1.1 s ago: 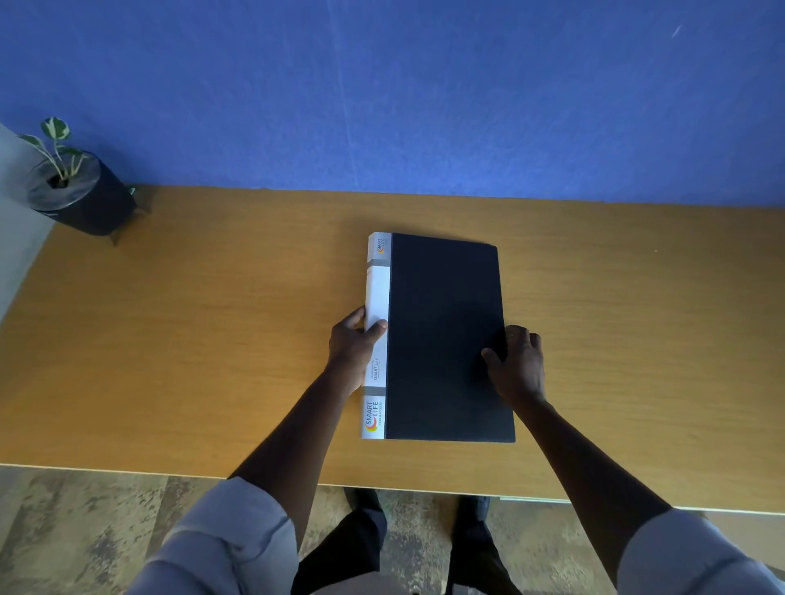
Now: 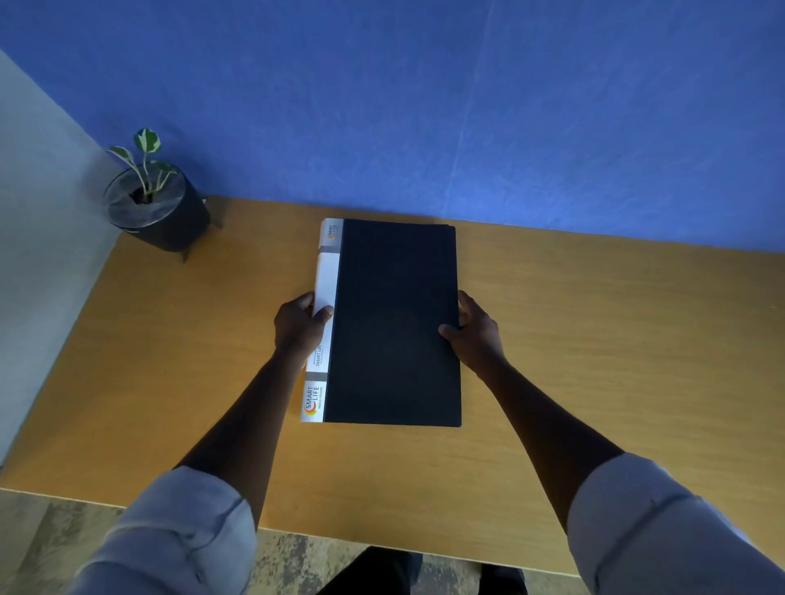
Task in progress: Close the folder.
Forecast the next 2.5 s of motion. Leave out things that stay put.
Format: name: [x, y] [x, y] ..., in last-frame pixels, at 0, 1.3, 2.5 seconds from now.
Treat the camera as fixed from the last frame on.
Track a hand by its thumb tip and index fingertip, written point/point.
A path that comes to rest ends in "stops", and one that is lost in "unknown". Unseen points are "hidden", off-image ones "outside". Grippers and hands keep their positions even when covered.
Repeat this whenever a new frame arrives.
black folder with white spine: [386, 320] [375, 301] [371, 301]
left hand: [331, 305]/[323, 300] [332, 288]/[313, 251] [368, 314]/[354, 279]
right hand: [444, 325]/[452, 291] [429, 310]/[440, 284] [392, 320]/[418, 288]

